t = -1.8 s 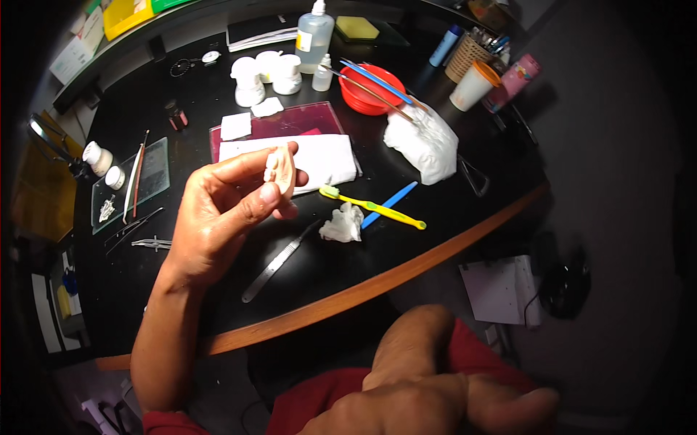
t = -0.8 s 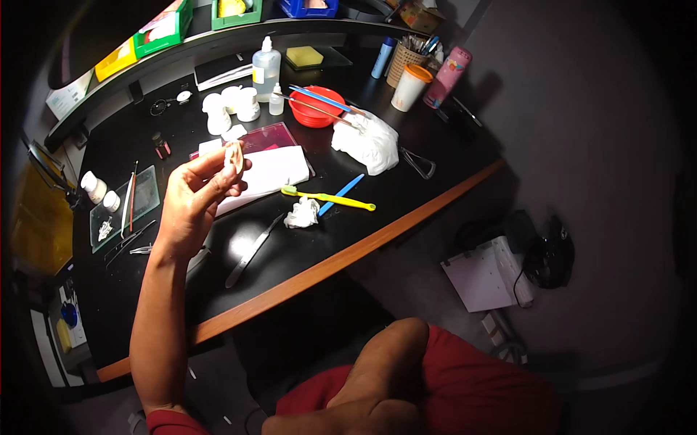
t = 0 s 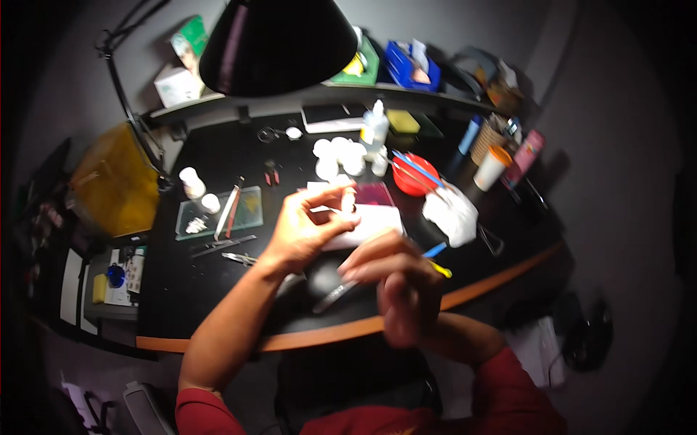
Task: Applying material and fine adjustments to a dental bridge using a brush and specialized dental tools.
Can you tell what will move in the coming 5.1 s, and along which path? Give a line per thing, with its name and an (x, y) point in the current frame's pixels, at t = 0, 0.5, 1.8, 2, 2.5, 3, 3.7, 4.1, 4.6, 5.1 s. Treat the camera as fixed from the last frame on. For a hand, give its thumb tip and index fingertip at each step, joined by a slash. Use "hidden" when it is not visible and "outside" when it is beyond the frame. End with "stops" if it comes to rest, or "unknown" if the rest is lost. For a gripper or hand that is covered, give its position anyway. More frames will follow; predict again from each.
beige dental model with bridge: (348, 201) (336, 226) (344, 235) (343, 237) (345, 235) (350, 230) (351, 230) (347, 237) (346, 230) (351, 230)
left hand: (354, 218)/(352, 182) (348, 241)/(335, 207) (351, 243)/(337, 227) (352, 246)/(337, 229) (353, 246)/(340, 229) (354, 242)/(339, 219) (336, 231)/(336, 223) (333, 232)/(335, 232) (327, 217)/(338, 223) (333, 223)/(342, 227)
right hand: (401, 272)/(355, 276) (359, 228)/(350, 214) (361, 233)/(350, 224) (360, 234)/(349, 226) (359, 232)/(350, 223) (361, 230)/(354, 218) (359, 227)/(353, 218) (359, 234)/(349, 224) (360, 232)/(355, 218) (360, 233)/(356, 216)

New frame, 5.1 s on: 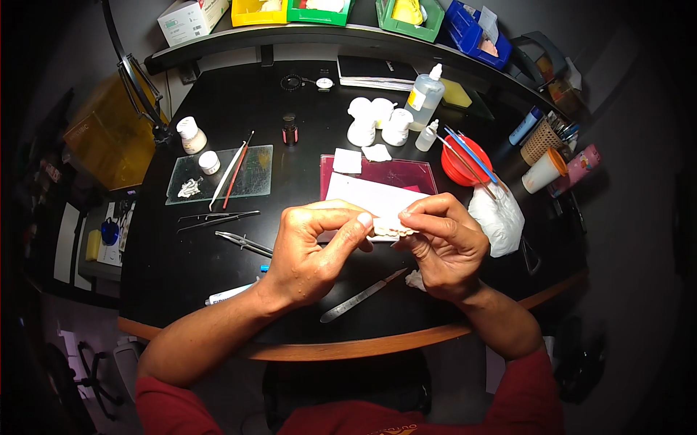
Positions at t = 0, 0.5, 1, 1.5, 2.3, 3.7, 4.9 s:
left hand: (368, 218)/(378, 223) (367, 217)/(372, 232) (372, 216)/(377, 239) (369, 213)/(381, 236) (371, 213)/(383, 241) (375, 246)/(382, 225) (373, 248)/(391, 215)
right hand: (399, 234)/(401, 214) (403, 239)/(402, 214) (409, 235)/(392, 217) (409, 238)/(393, 218) (412, 251)/(400, 224) (405, 244)/(408, 221) (407, 252)/(413, 234)

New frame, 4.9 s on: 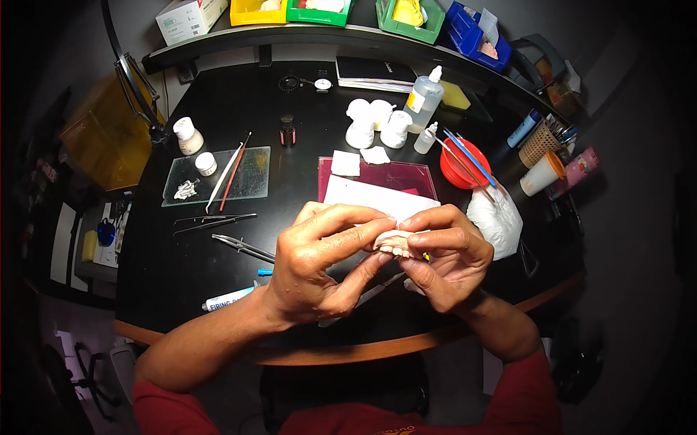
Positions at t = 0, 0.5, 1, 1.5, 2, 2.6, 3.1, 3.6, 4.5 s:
left hand: (371, 252)/(389, 220) (375, 253)/(391, 223) (378, 252)/(392, 223) (376, 253)/(392, 219) (378, 253)/(391, 225) (376, 249)/(381, 218) (371, 246)/(377, 238) (374, 248)/(377, 243) (380, 251)/(376, 246)

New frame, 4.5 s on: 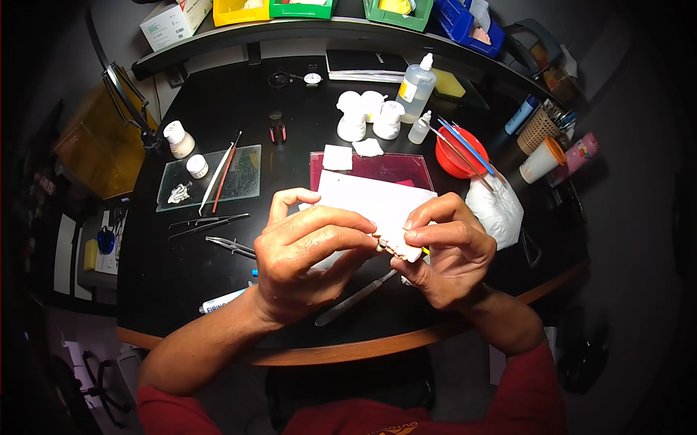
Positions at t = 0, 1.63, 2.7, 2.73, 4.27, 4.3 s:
beige dental model with bridge: (399, 244) (396, 233) (396, 232) (395, 232) (393, 227) (393, 227)
left hand: (374, 247)/(369, 242) (371, 247)/(375, 232) (375, 247)/(376, 238) (375, 247)/(376, 238) (373, 242)/(371, 228) (373, 241)/(370, 224)
right hand: (393, 259)/(408, 235) (396, 246)/(411, 220) (396, 241)/(401, 216) (396, 240)/(399, 216) (395, 234)/(393, 212) (396, 236)/(394, 214)

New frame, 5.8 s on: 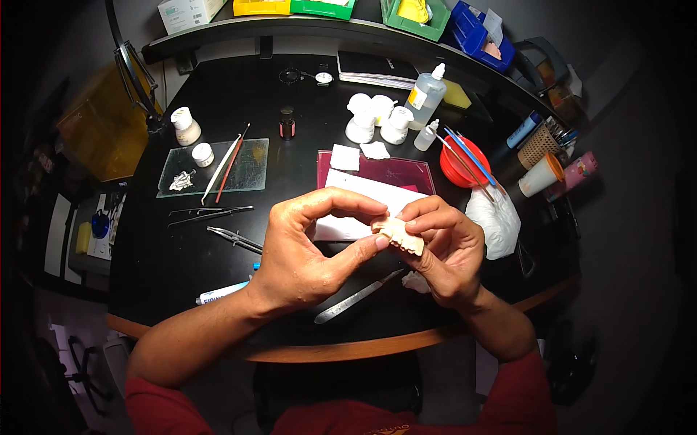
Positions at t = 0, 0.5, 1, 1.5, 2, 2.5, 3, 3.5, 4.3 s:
left hand: (381, 241)/(380, 212) (381, 246)/(390, 217) (378, 242)/(383, 208) (381, 241)/(377, 180) (383, 244)/(386, 186) (386, 245)/(388, 193) (380, 245)/(380, 210) (384, 244)/(380, 209) (388, 249)/(383, 223)

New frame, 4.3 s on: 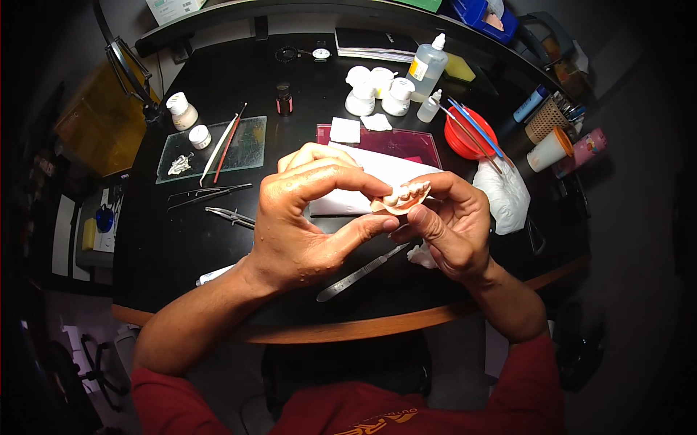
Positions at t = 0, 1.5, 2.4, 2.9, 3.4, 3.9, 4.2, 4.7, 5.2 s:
left hand: (390, 221)/(384, 192) (388, 221)/(384, 194) (387, 220)/(386, 190) (380, 221)/(382, 187) (373, 215)/(377, 178) (375, 219)/(382, 188) stops

